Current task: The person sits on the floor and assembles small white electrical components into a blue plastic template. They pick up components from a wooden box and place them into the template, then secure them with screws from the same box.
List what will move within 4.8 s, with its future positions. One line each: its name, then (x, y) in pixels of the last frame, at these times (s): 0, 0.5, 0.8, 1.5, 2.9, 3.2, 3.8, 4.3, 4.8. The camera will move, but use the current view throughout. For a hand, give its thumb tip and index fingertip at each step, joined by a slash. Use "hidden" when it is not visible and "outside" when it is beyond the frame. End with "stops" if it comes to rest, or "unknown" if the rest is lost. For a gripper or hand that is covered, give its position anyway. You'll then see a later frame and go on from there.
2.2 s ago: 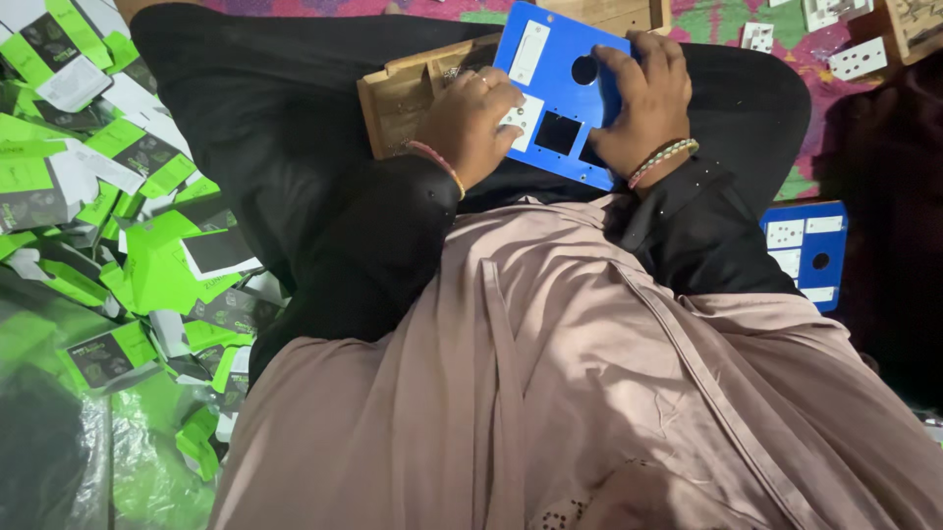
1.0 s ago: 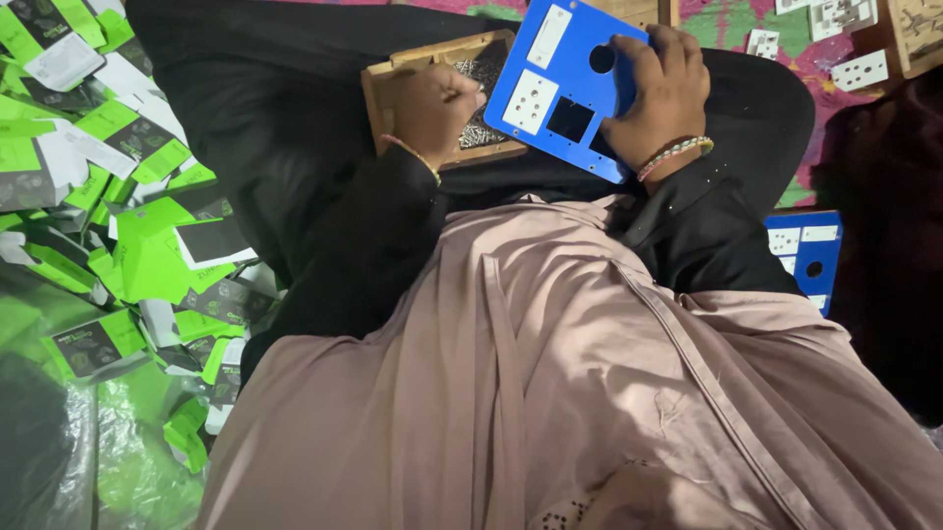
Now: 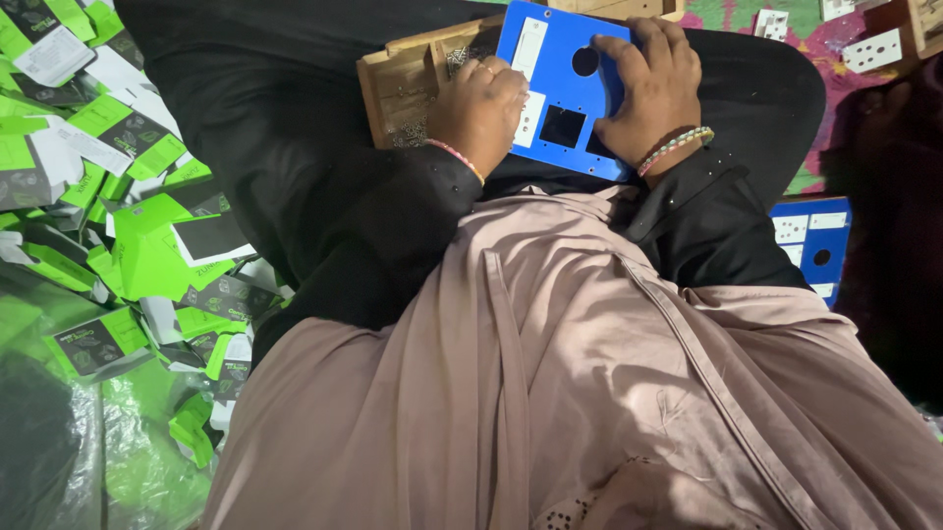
blue plastic switchboard plate: (564, 93) (561, 95) (561, 95) (563, 90) (584, 66) (583, 66) (583, 71) (582, 74) (588, 68)
left hand: (523, 95)/(519, 91) (516, 108)/(518, 98) (515, 99)/(511, 96) (520, 114)/(524, 94) (488, 98)/(470, 101) (458, 89)/(475, 69) (485, 80)/(486, 75) (520, 109)/(519, 109) (528, 125)/(530, 89)
right hand: (605, 117)/(603, 48) (600, 117)/(595, 54) (597, 123)/(591, 49) (596, 115)/(595, 44) (611, 95)/(632, 17) (613, 95)/(630, 23) stops

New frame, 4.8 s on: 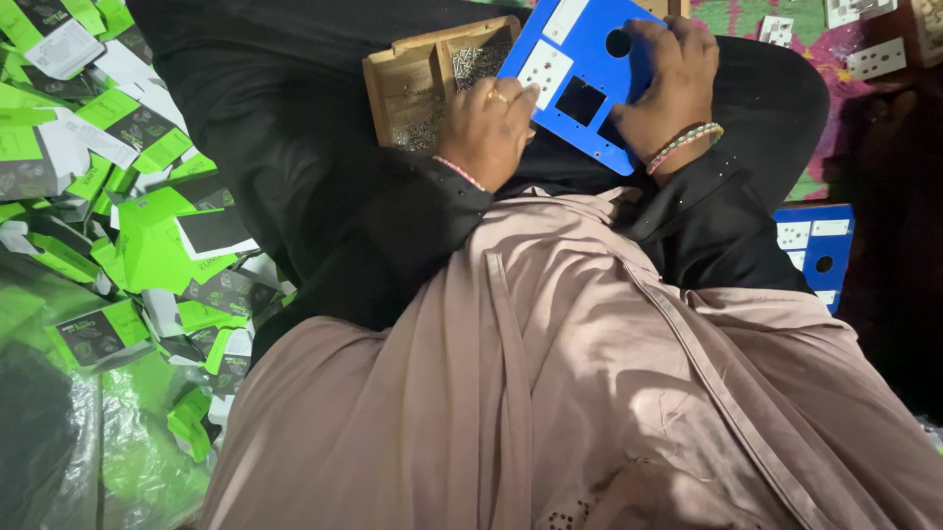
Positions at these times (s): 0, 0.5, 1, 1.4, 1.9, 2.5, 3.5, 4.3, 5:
blue plastic switchboard plate: (592, 72) (579, 74) (558, 102) (506, 84) (470, 85) (479, 109) (524, 130) (533, 121) (534, 123)
left hand: (532, 128)/(535, 92) (507, 91)/(492, 56) (500, 95)/(512, 76) (443, 91)/(450, 71) (401, 95)/(409, 78) (415, 112)/(427, 90) (458, 123)/(473, 106) (473, 112)/(490, 97) (471, 115)/(486, 102)
right hand: (620, 101)/(635, 35) (609, 106)/(622, 32) (578, 116)/(598, 42) (557, 133)/(575, 38) (696, 80)/(722, 49) (722, 88)/(731, 70) (648, 75)/(643, 42) stops

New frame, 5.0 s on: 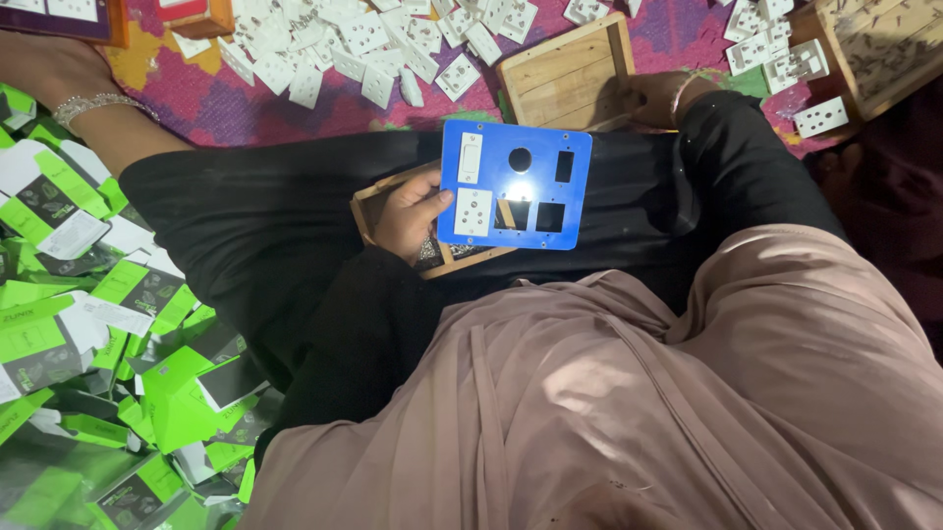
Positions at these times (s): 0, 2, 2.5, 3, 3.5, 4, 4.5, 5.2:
blue plastic switchboard plate: (514, 185) (503, 268) (488, 211) (489, 157) (506, 139) (520, 118) (491, 95) (503, 105)
white rectangular switch: hidden hidden hidden (681, 48) (624, 89) (585, 122) (564, 177) (571, 137)
white rectangular switch: hidden hidden hidden hidden (594, 144) (553, 183) (543, 213) (543, 213)
left hand: (454, 188)/(466, 172) (435, 287)/(443, 268) (430, 226)/(439, 203) (436, 165)/(446, 140) (453, 144)/(462, 121) (463, 128)/(469, 100) (437, 106)/(441, 79) (448, 117)/(452, 92)

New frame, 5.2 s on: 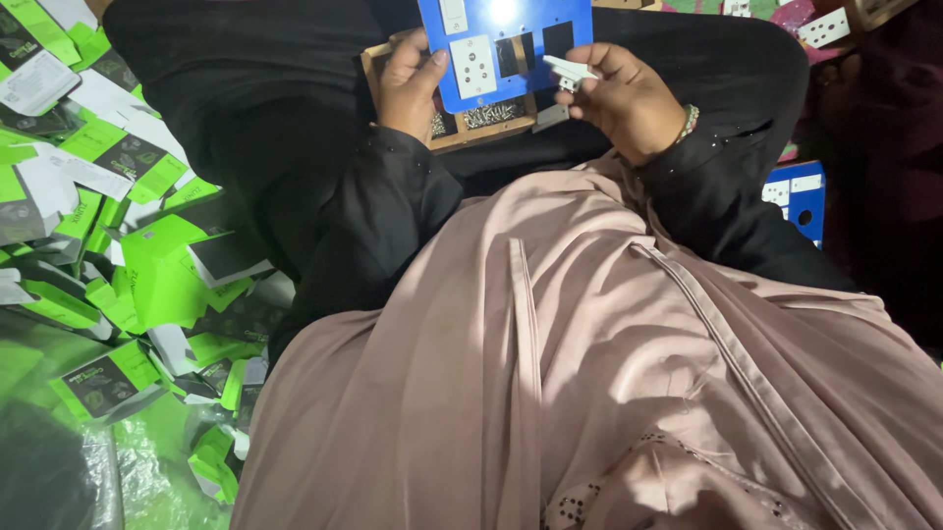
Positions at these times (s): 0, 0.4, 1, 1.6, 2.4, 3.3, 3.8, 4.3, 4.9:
blue plastic switchboard plate: (505, 29) (508, 38) (511, 43) (516, 46) (462, 29) outside outside (502, 12) (512, 18)
white rectangular switch: (570, 71) (557, 75) (559, 74) (525, 80) (479, 90) (502, 85) (515, 82) (524, 35) (516, 48)
left hand: (448, 39)/(453, 12) (450, 47)/(455, 20) (453, 51)/(458, 23) (459, 56)/(463, 27) (395, 34)/(394, 8) (427, 23)/outside (418, 20)/outside (447, 33)/(445, 1) (459, 42)/(455, 5)
right hand: (585, 87)/(572, 61) (567, 98)/(562, 64) (572, 86)/(567, 56) (525, 111)/(540, 77) (558, 75)/(568, 58) (499, 108)/(498, 85) (540, 93)/(537, 86) (552, 61)/(556, 59) (536, 72)/(537, 56)

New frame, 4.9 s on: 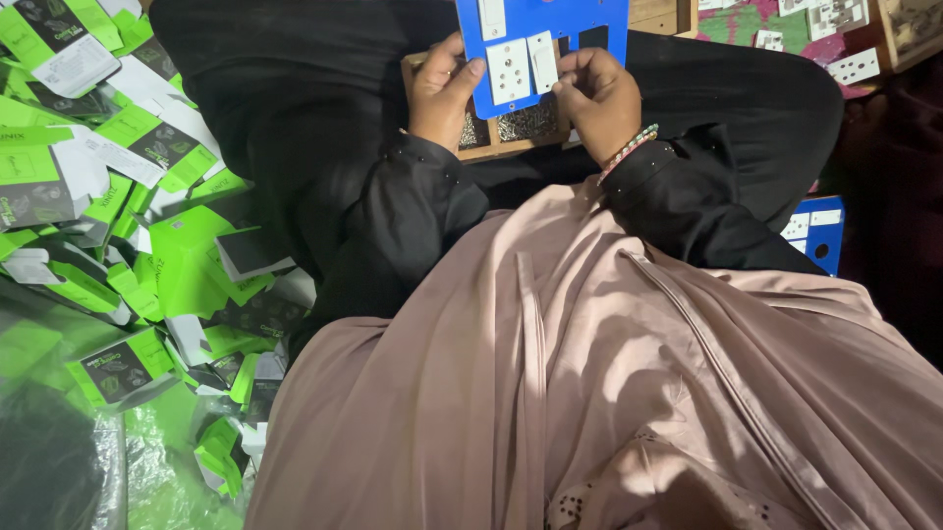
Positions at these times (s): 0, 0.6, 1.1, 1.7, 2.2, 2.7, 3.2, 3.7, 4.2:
blue plastic switchboard plate: (541, 32) (534, 34) (546, 41) (547, 41) (531, 32) (516, 25) (513, 27) (510, 31) (514, 36)
white rectangular switch: (542, 62) (575, 50) (566, 79) (547, 69) (529, 56) (517, 49) (516, 47) (514, 54) (518, 59)
white rectangular switch: (572, 140) (572, 140) (572, 140) (572, 140) (572, 140) (571, 141) (617, 74) (598, 68) (590, 67)
left hand: (487, 52)/(486, 15) (480, 46)/(482, 16) (487, 56)/(490, 25) (485, 55)/(487, 24) (465, 51)/(468, 19) (455, 46)/(455, 13) (453, 43)/(453, 10) (449, 51)/(452, 22) (453, 55)/(455, 27)
right hand: (559, 86)/(561, 71) (601, 66)/(601, 39) (579, 54)/(565, 19) (566, 71)/(571, 45) (570, 108)/(578, 89) (576, 151)/(571, 123) (617, 98)/(627, 67) (598, 92)/(611, 59) (596, 92)/(610, 63)

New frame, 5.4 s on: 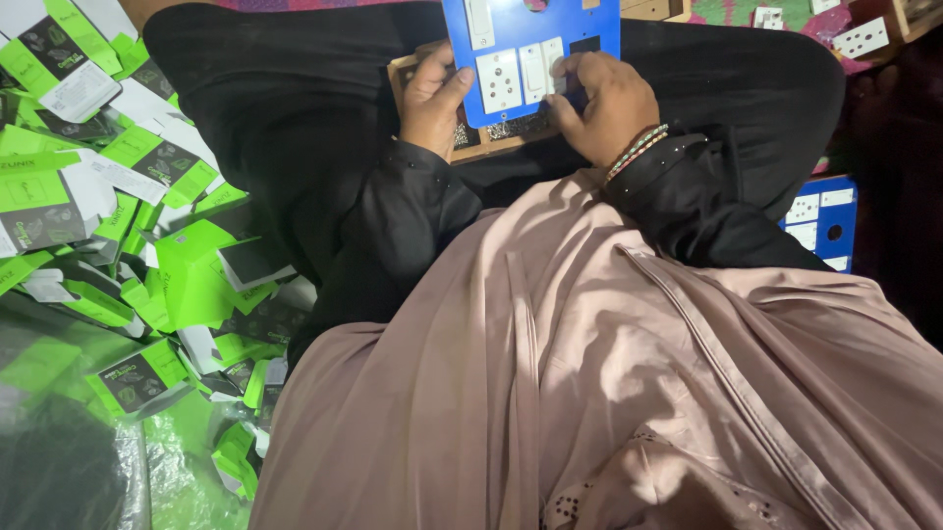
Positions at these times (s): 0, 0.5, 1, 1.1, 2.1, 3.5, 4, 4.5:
blue plastic switchboard plate: (532, 41) (529, 40) (548, 62) (546, 63) (585, 27) (541, 84) (535, 91) (553, 81)
white rectangular switch: (532, 74) (527, 72) (536, 100) (534, 100) (555, 63) (520, 115) (519, 124) (533, 111)
white rectangular switch: (554, 65) (549, 67) (559, 100) (557, 100) (581, 69) (540, 119) (536, 129) (550, 117)
left hand: (474, 61)/(478, 33) (468, 58)/(471, 28) (474, 70)/(483, 39) (475, 74)/(486, 44) (477, 115)/(481, 118) (519, 91)/(512, 86) (515, 106)/(515, 97) (518, 122)/(525, 87)
right hand: (550, 100)/(562, 72) (562, 96)/(572, 45) (646, 36)/(599, 39) (643, 36)/(592, 41) (677, 10)/(632, 16) (622, 65)/(577, 71) (617, 70)/(575, 78) (633, 66)/(589, 71)

